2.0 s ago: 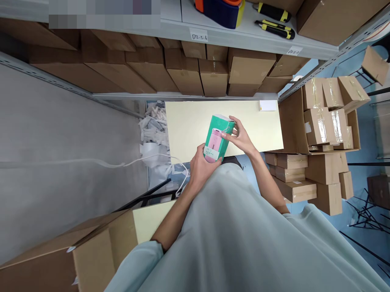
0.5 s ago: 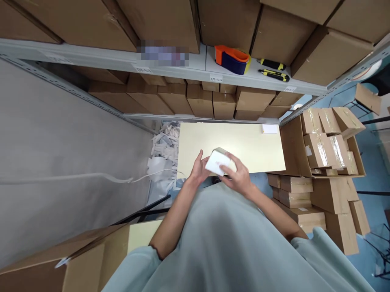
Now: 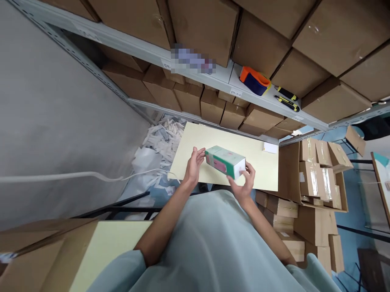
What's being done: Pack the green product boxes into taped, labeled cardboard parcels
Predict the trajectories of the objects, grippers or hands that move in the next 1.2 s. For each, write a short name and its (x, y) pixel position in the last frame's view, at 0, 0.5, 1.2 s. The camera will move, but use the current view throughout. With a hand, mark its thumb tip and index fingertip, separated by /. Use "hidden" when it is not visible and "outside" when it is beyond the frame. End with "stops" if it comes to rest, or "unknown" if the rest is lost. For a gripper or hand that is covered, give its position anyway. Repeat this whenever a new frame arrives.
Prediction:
green product box: (225, 162) (197, 141) (182, 140)
left hand: (194, 146)/(206, 148) (180, 150)/(185, 150) (176, 155)/(176, 156)
right hand: (229, 176)/(237, 171) (206, 130)/(208, 128) (188, 143)/(194, 136)

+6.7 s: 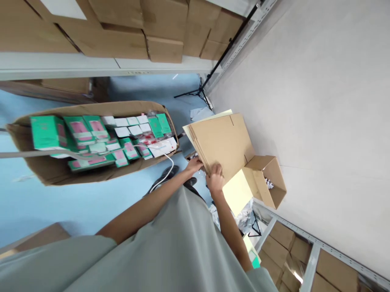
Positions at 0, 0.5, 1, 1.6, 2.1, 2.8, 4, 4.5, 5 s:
brown cardboard shipping carton: (222, 146) (220, 147) (223, 142) (306, 142) outside outside outside outside outside
right hand: (209, 175)/(214, 164) (209, 177)/(217, 170) (207, 180)/(217, 170) (241, 202)/(257, 198) outside outside outside outside unknown

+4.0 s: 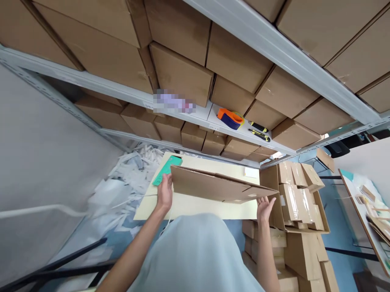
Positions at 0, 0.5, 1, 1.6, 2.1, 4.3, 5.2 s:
brown cardboard shipping carton: (219, 186) (231, 188) (232, 196) (234, 187) (234, 184) (223, 185) (215, 186)
left hand: (162, 173)/(176, 171) (177, 171)/(190, 166) (203, 174)/(200, 171) (209, 193)/(209, 184) (220, 188)/(216, 180) (212, 178)/(210, 173) (198, 178)/(197, 172)

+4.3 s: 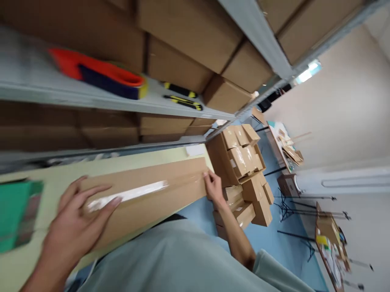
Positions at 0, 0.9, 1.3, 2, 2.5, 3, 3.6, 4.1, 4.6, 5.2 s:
brown cardboard shipping carton: (143, 197) (135, 202) (128, 205) stops
orange and blue tape dispenser: (101, 75) (101, 75) (101, 75) (105, 79) (106, 76) (136, 135) (152, 176) (165, 194) (173, 212) (197, 182)
left hand: (112, 200)/(107, 191) (67, 219)/(65, 206) (22, 205)/(36, 188) (56, 127)/(86, 126) (78, 160)/(90, 149) (82, 200)/(86, 200) unknown
right hand: (205, 173)/(200, 169) (187, 175)/(190, 165) (185, 165)/(181, 154) (108, 91)/(109, 76) (111, 95)/(110, 81) (108, 189)/(99, 157) (119, 239)/(127, 227) (153, 218)/(157, 225) (174, 225)/(167, 241) (192, 213)/(207, 191)

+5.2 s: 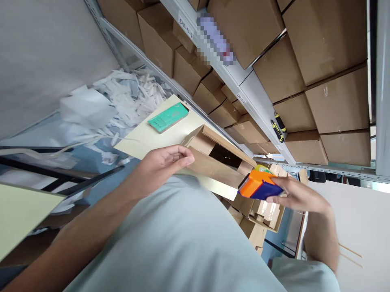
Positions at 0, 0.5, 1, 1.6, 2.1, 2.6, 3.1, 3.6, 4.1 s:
brown cardboard shipping carton: (216, 161) (216, 161) (216, 161) (208, 158) (209, 160) (212, 161) (210, 159) stops
orange and blue tape dispenser: (261, 184) (241, 164) (233, 159) (230, 157) (235, 162) (240, 166) (270, 185) (280, 191) (258, 184)
left hand: (198, 158)/(190, 160) (193, 137)/(189, 142) unknown
right hand: (265, 200)/(273, 196) (246, 175)/(246, 176) (238, 169)/(241, 173) (234, 168)/(237, 170) (236, 171)/(240, 178) (237, 175)/(240, 178) (272, 193)/(274, 198) (283, 197)/(283, 203) (255, 188)/(260, 192)

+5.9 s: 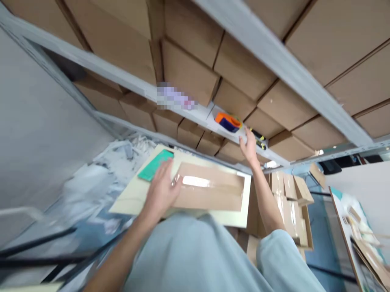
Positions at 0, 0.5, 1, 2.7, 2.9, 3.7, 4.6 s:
brown cardboard shipping carton: (208, 187) (207, 187) (209, 184) (208, 182) (202, 190) (211, 180) (213, 175)
right hand: (240, 139)/(243, 130) (241, 181)/(246, 177) (241, 179)/(248, 174) (239, 191)/(232, 189) (231, 192)/(224, 194) (250, 193)/(240, 189) (242, 190)/(241, 190)

